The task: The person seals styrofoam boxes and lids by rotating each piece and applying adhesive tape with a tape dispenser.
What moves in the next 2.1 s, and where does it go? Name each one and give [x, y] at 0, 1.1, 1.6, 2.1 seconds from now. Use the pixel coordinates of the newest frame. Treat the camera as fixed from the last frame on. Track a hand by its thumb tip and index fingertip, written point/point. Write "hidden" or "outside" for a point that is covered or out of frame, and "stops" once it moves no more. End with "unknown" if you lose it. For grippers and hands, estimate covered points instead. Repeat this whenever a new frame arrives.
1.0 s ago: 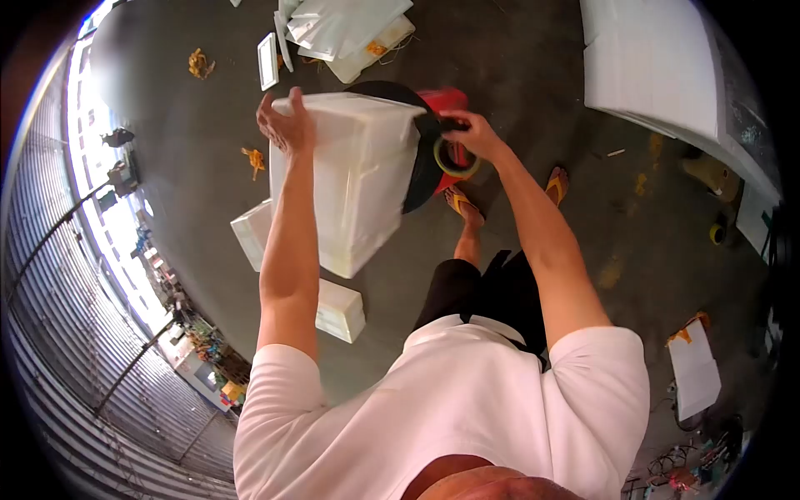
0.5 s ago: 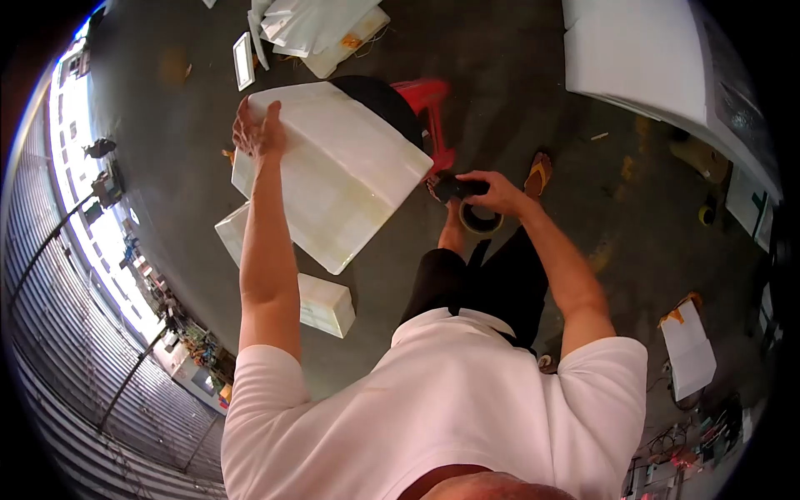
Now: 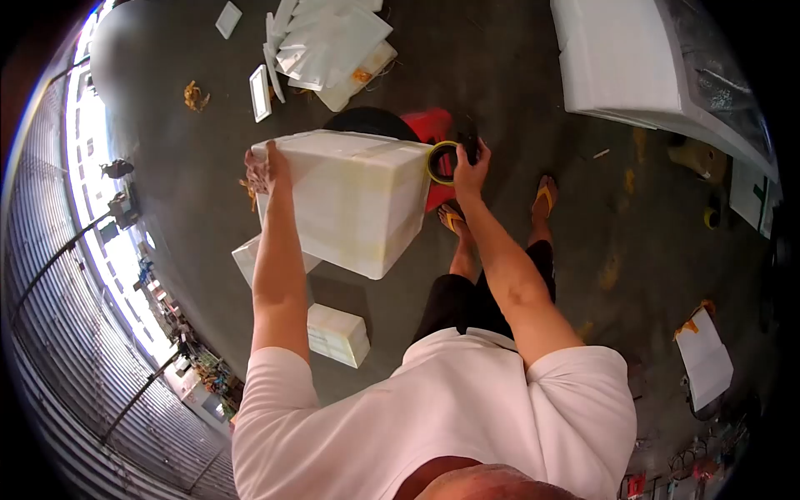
white styrofoam box: [348, 200] [314, 189] [311, 210] [315, 216]
tape dispenser with tape roll: [451, 157] [382, 117] [412, 175] [413, 184]
left hand: [274, 141]/[249, 153] [346, 165]/[313, 132] [341, 183]/[307, 146] [351, 156]/[303, 131]
right hand: [460, 143]/[480, 136] [376, 110]/[371, 93] [399, 158]/[393, 136] [400, 171]/[394, 148]

